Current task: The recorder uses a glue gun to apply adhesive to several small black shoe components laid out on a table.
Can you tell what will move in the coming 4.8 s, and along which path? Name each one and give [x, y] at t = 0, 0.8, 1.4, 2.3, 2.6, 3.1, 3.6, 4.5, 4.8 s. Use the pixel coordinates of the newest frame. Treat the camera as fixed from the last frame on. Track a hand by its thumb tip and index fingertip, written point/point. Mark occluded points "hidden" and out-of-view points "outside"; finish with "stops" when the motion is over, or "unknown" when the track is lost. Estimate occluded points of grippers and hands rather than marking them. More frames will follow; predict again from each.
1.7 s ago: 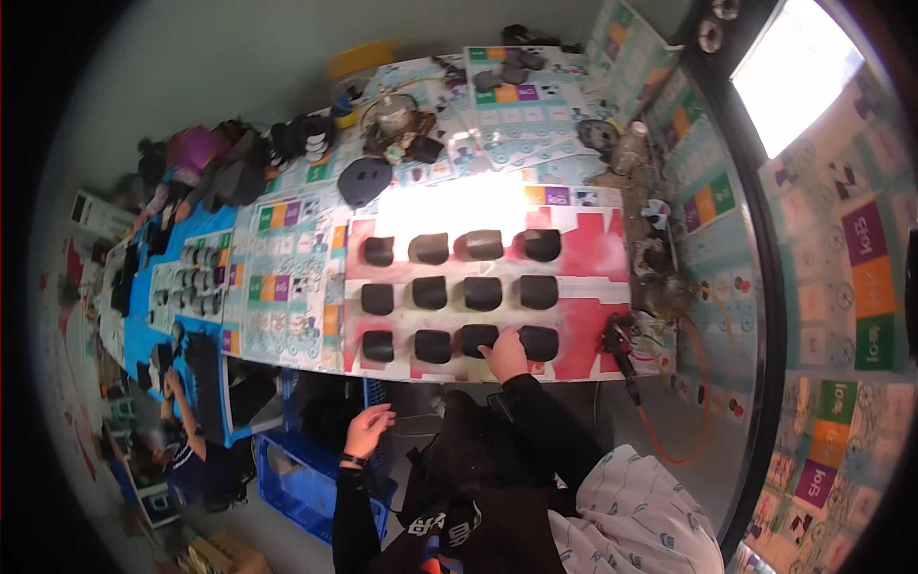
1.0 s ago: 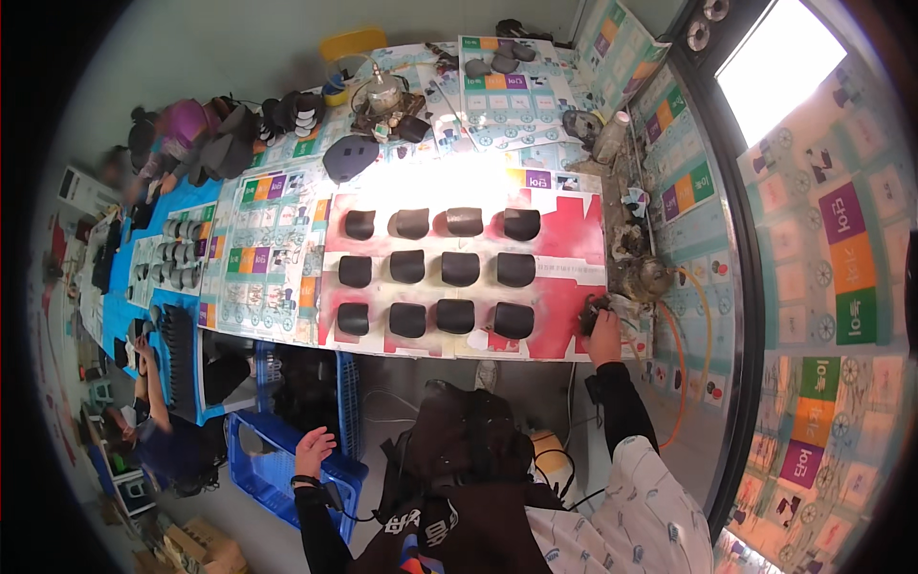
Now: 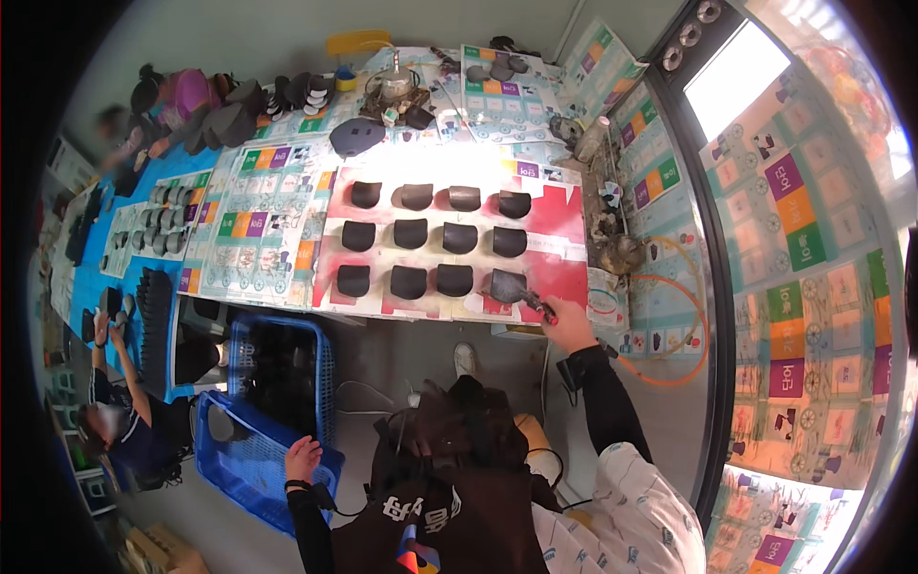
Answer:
glue spray gun with orange hose: [539, 306] [544, 250] [529, 240] [536, 275] [548, 282] [529, 306] [526, 262] [537, 257] [531, 246]
left hand: [309, 443]/[309, 436] [334, 428]/[336, 424] [340, 424]/[341, 422] [321, 414]/[324, 409] [313, 435]/[313, 429] [305, 432]/[306, 426] [312, 438]/[314, 432] [322, 437]/[326, 433] [323, 435]/[328, 431]
right hand: [546, 319]/[547, 309] [552, 262]/[552, 263] [545, 250]/[544, 251] [543, 280]/[541, 275] [555, 287]/[554, 281] [536, 317]/[534, 304] [538, 265]/[534, 256] [551, 264]/[545, 254] [546, 248]/[542, 243]

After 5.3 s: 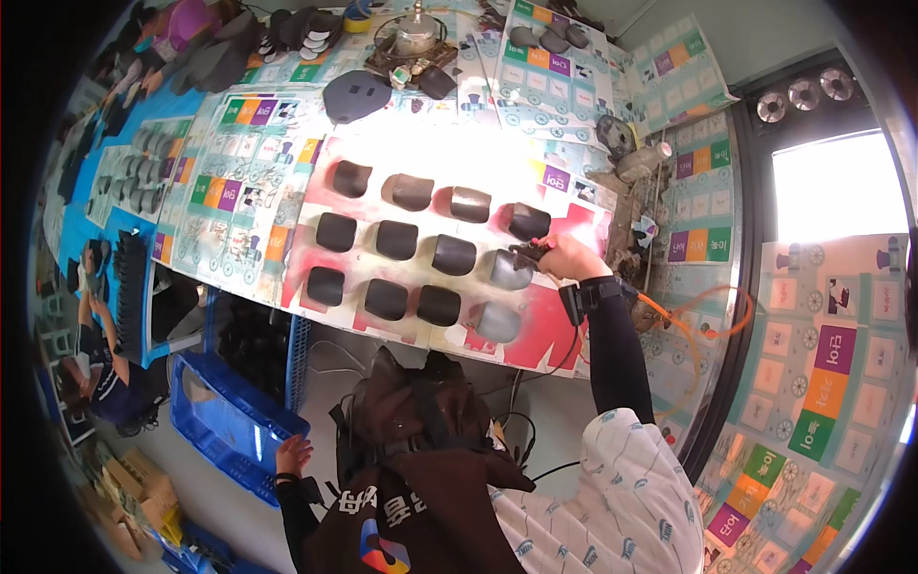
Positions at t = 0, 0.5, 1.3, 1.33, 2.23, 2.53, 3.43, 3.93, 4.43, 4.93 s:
glue spray gun with orange hose: [529, 254] [524, 224] [552, 243] [552, 240] [544, 235] [554, 235] [541, 210] [538, 177] [560, 188] [566, 200]
right hand: [547, 260]/[540, 255] [546, 238]/[549, 237] [569, 261]/[567, 260] [568, 260]/[567, 259] [553, 245]/[550, 242] [561, 240]/[557, 237] [555, 220]/[554, 216] [554, 186]/[558, 189] [577, 201]/[579, 200] [585, 210]/[586, 207]

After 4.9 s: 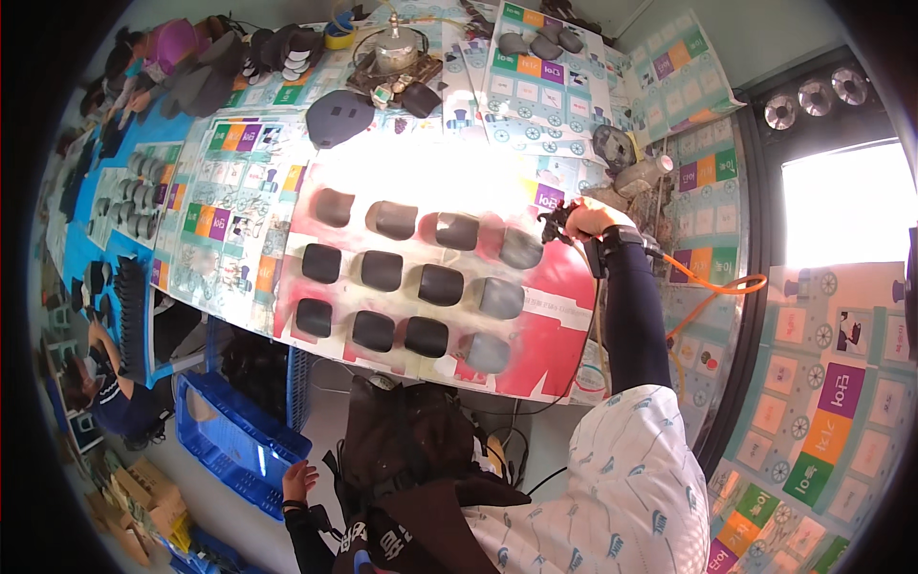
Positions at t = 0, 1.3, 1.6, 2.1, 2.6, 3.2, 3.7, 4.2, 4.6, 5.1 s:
glue spray gun with orange hose: [558, 221] [431, 390] [446, 380] [428, 364] [435, 320] [451, 299] [449, 305] [459, 301] [448, 318] [463, 304]
left hand: [304, 467]/[307, 461] [253, 439]/[257, 434] [258, 440]/[263, 436] [263, 448]/[268, 442] [271, 459]/[275, 454] [274, 463]/[278, 458] [272, 451]/[276, 448] [272, 453]/[275, 447] [275, 459]/[280, 454] [278, 464]/[283, 459]
right hand: [578, 232]/[579, 228] [442, 402]/[445, 392] [458, 395]/[458, 384] [441, 375]/[437, 361] [449, 328]/[448, 320] [480, 307]/[484, 306] [465, 318]/[463, 316] [471, 312]/[467, 303] [461, 327]/[457, 317] [479, 316]/[475, 308]

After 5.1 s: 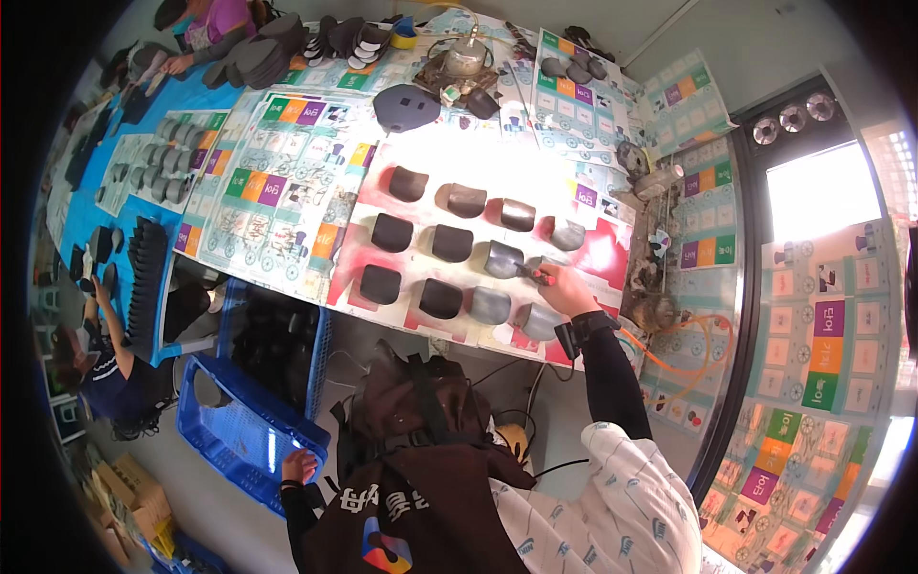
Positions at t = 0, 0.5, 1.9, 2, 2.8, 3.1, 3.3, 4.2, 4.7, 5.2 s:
glue spray gun with orange hose: [532, 273] [529, 252] [534, 225] [530, 227] [540, 218] [538, 206] [534, 205] [556, 202] [550, 183] [545, 175]
left hand: [302, 452]/[306, 447] [303, 447]/[308, 444] [314, 438]/[317, 434] [313, 439]/[317, 435] [312, 449]/[316, 444] [314, 452]/[319, 448] [316, 454]/[320, 451] [315, 444]/[317, 440] [320, 457]/[323, 454] [319, 450]/[322, 447]
right hand: [546, 282]/[542, 276] [541, 264]/[535, 257] [548, 238]/[549, 238] [547, 242]/[547, 242] [552, 223]/[543, 221] [548, 210]/[545, 212] [547, 211]/[543, 205] [564, 212]/[559, 201] [562, 190]/[559, 188] [554, 187]/[557, 188]

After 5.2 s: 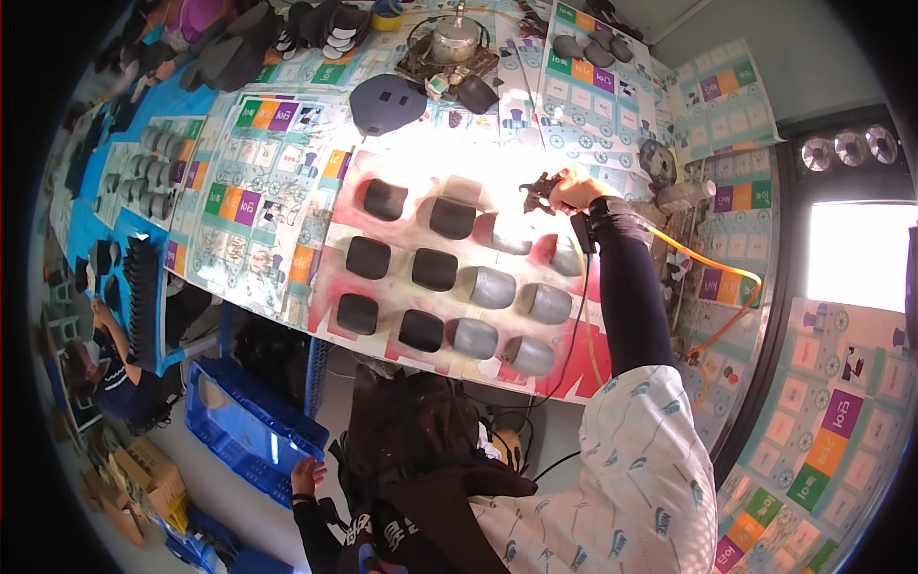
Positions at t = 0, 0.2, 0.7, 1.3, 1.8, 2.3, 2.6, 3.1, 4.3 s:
glue spray gun with orange hose: [544, 192] [554, 212] [452, 378] [415, 388] [422, 374] [445, 374] [444, 383] [448, 356] [437, 299]
left hand: [312, 460]/[315, 456] [309, 455]/[312, 451] [281, 419]/[287, 416] [250, 407]/[254, 401] [255, 412]/[259, 406] [258, 415]/[262, 409] [258, 410]/[262, 404] [258, 411]/[262, 405] [275, 429]/[279, 423]
right hand: [553, 207]/[557, 209] [569, 226]/[572, 227] [467, 396]/[466, 380] [423, 404]/[426, 393] [431, 391]/[432, 377] [456, 391]/[459, 381] [454, 400]/[455, 390] [462, 367]/[461, 355] [455, 314]/[456, 313]

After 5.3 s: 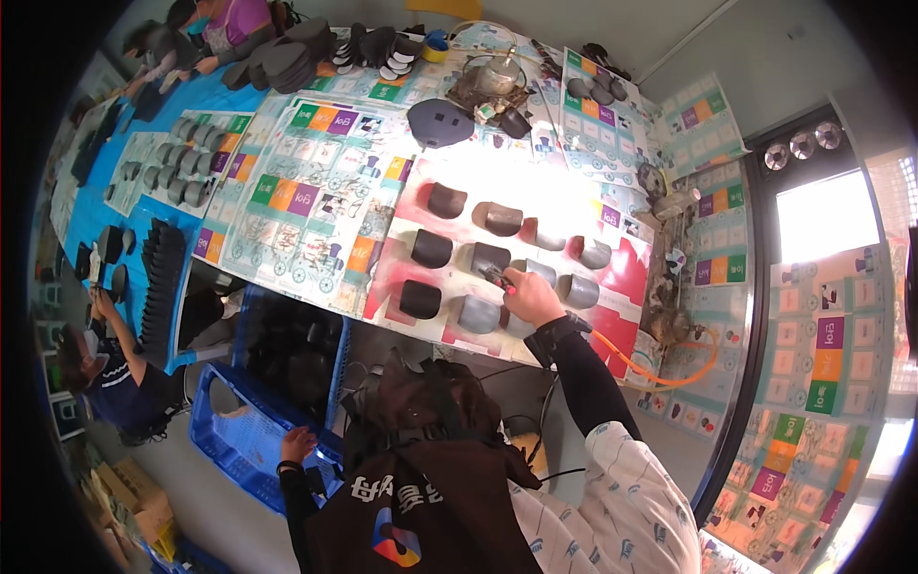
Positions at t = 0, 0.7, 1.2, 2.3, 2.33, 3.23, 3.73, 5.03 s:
glue spray gun with orange hose: [499, 278] [514, 248] [530, 265] [508, 223] [512, 223] [522, 233] [516, 223] [515, 195]
left hand: [304, 429]/[308, 426] [312, 441]/[315, 435] [310, 439]/[314, 434] [314, 451]/[317, 446] [315, 451]/[317, 446] [310, 437]/[314, 432] [316, 451]/[320, 446] [318, 455]/[321, 450]
right hand: [511, 292]/[508, 284] [526, 259]/[524, 257] [535, 275]/[529, 266] [531, 233]/[529, 233] [536, 234]/[533, 234] [534, 242]/[528, 237] [524, 231]/[519, 225] [529, 202]/[532, 203]

